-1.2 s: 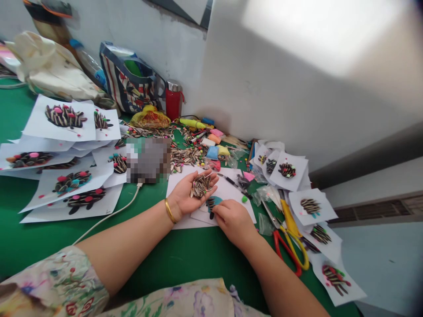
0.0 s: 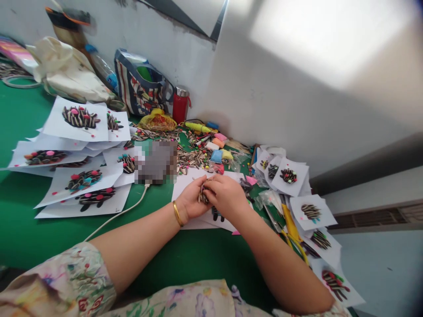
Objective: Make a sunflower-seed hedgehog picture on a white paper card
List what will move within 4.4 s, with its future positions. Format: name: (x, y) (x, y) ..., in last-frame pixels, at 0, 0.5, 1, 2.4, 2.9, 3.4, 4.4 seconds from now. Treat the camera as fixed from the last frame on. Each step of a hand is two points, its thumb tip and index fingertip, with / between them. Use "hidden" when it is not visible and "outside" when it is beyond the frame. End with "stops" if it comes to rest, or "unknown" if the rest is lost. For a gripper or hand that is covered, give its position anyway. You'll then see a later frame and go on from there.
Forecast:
single sunflower seed: hidden (221, 188) (222, 198) (219, 199) hidden hidden hidden
right hand: (206, 190)/(204, 190) (226, 190)/(222, 188) (226, 198)/(221, 197) (224, 199)/(217, 199) (219, 197)/(214, 191) (216, 197)/(210, 192) (218, 211)/(208, 198)

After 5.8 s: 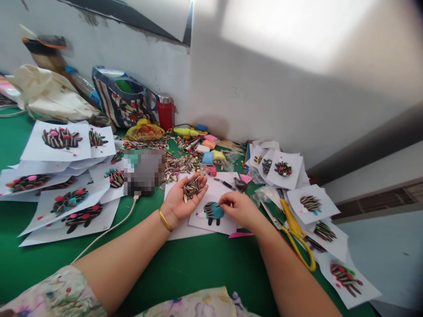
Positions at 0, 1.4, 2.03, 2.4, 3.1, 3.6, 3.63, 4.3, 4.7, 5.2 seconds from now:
handful of striped sunflower seeds: (192, 188) (193, 189) (193, 189) (196, 191) (201, 196) (201, 197) (201, 197) (196, 191) (193, 189) (191, 186)
single sunflower seed: hidden hidden hidden hidden hidden hidden hidden (222, 191) (219, 199) (217, 201)
left hand: (190, 179)/(196, 174) (190, 180)/(197, 175) (190, 180)/(197, 175) (195, 181)/(203, 177) (201, 185)/(211, 181) (201, 184)/(212, 180) (201, 184)/(212, 180) (194, 180)/(203, 175) (190, 179)/(198, 174) (187, 177)/(194, 172)
right hand: (224, 206)/(219, 207) (217, 205)/(212, 206) (216, 205)/(212, 206) (216, 200)/(214, 201) (219, 194)/(214, 194) (211, 200)/(210, 198) (210, 200)/(210, 197) (225, 195)/(223, 196) (226, 202)/(219, 199) (224, 203)/(217, 201)

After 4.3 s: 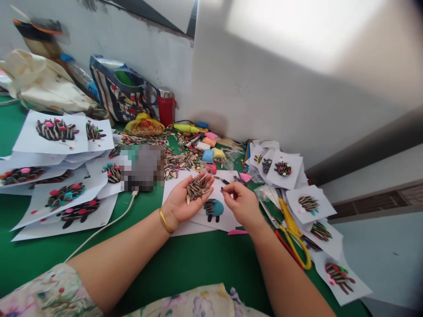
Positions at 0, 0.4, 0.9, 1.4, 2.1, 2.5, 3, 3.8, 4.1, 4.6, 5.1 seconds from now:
single sunflower seed: (222, 189) (218, 197) (216, 199) (215, 199) (215, 198) (214, 199) (215, 199) (215, 200) (215, 200) (215, 199) hidden
left hand: (194, 177)/(203, 173) (190, 177)/(198, 172) (187, 174)/(194, 169) (187, 175)/(195, 170) stops
right hand: (225, 193)/(223, 194) (225, 200)/(219, 197) (223, 201)/(216, 199) (220, 201)/(214, 199) (220, 201)/(214, 197) (219, 200)/(211, 197) (219, 200)/(214, 198) (219, 200)/(214, 201) (219, 200)/(213, 201) (218, 198)/(214, 197) (232, 191)/(228, 182)

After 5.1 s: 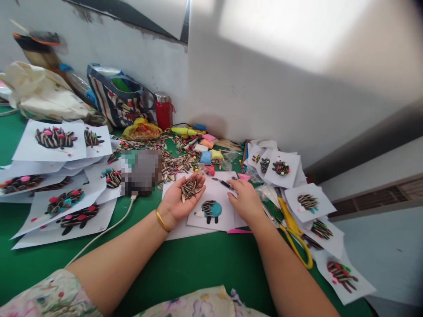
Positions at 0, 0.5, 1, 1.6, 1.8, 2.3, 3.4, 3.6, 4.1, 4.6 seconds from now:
handful of striped sunflower seeds: (190, 188) (190, 188) (190, 188) (189, 188) (190, 189) (190, 190) (192, 190) (194, 191) (199, 199) (198, 196)
left hand: (187, 179)/(195, 174) (187, 179)/(194, 174) (187, 179)/(194, 174) (187, 179)/(193, 174) (187, 179)/(193, 174) (187, 180)/(194, 175) (189, 179)/(197, 174) (192, 181)/(200, 176) (201, 187)/(210, 184) (196, 184)/(205, 179)
right hand: (230, 192)/(226, 183) (223, 193)/(221, 195) (222, 197)/(220, 197) (222, 198)/(220, 200) (222, 199)/(220, 200) (220, 200)/(220, 199) (221, 198)/(218, 196) (216, 202)/(209, 196) (203, 207)/(197, 200) (222, 194)/(217, 192)

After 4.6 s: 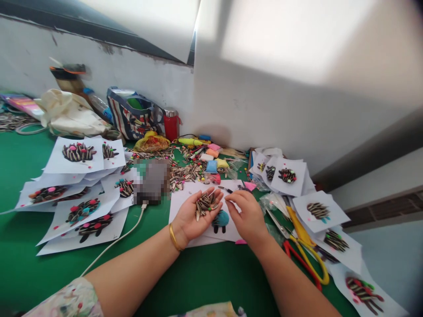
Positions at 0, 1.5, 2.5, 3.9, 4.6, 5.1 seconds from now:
handful of striped sunflower seeds: (206, 204) (197, 194) (206, 205) (199, 196) stops
single sunflower seed: (224, 199) (222, 211) hidden hidden hidden hidden
left hand: (204, 192)/(212, 188) (193, 186)/(200, 181) (207, 193)/(215, 190) (196, 187)/(202, 182) stops
right hand: (229, 202)/(224, 200) (227, 211)/(223, 213) (212, 210)/(211, 207) (230, 208)/(230, 212) (230, 211)/(225, 209) (229, 212)/(225, 213)

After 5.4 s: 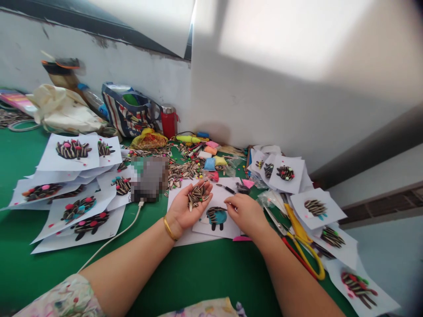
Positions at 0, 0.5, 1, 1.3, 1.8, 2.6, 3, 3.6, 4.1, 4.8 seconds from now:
handful of striped sunflower seeds: (197, 195) (206, 207) (197, 194) (195, 191) (194, 191) (194, 192) (195, 193) (196, 192) (210, 206) (209, 206)
single sunflower seed: hidden hidden (226, 193) (224, 204) (222, 209) (218, 212) (216, 212) hidden hidden hidden
left hand: (195, 186)/(201, 181) (208, 194)/(216, 190) (195, 185)/(203, 179) (191, 183)/(198, 177) (191, 183)/(197, 177) (191, 183)/(198, 178) (192, 183)/(198, 178) (193, 184)/(200, 179) (208, 194)/(218, 190) (209, 194)/(219, 190)
right hand: (228, 204)/(223, 204) (211, 207)/(207, 206) (235, 197)/(226, 194) (228, 206)/(224, 206) (226, 212)/(221, 209) (220, 212)/(218, 213) (219, 212)/(216, 214) (220, 209)/(218, 211) (225, 199)/(219, 191) (222, 204)/(219, 204)

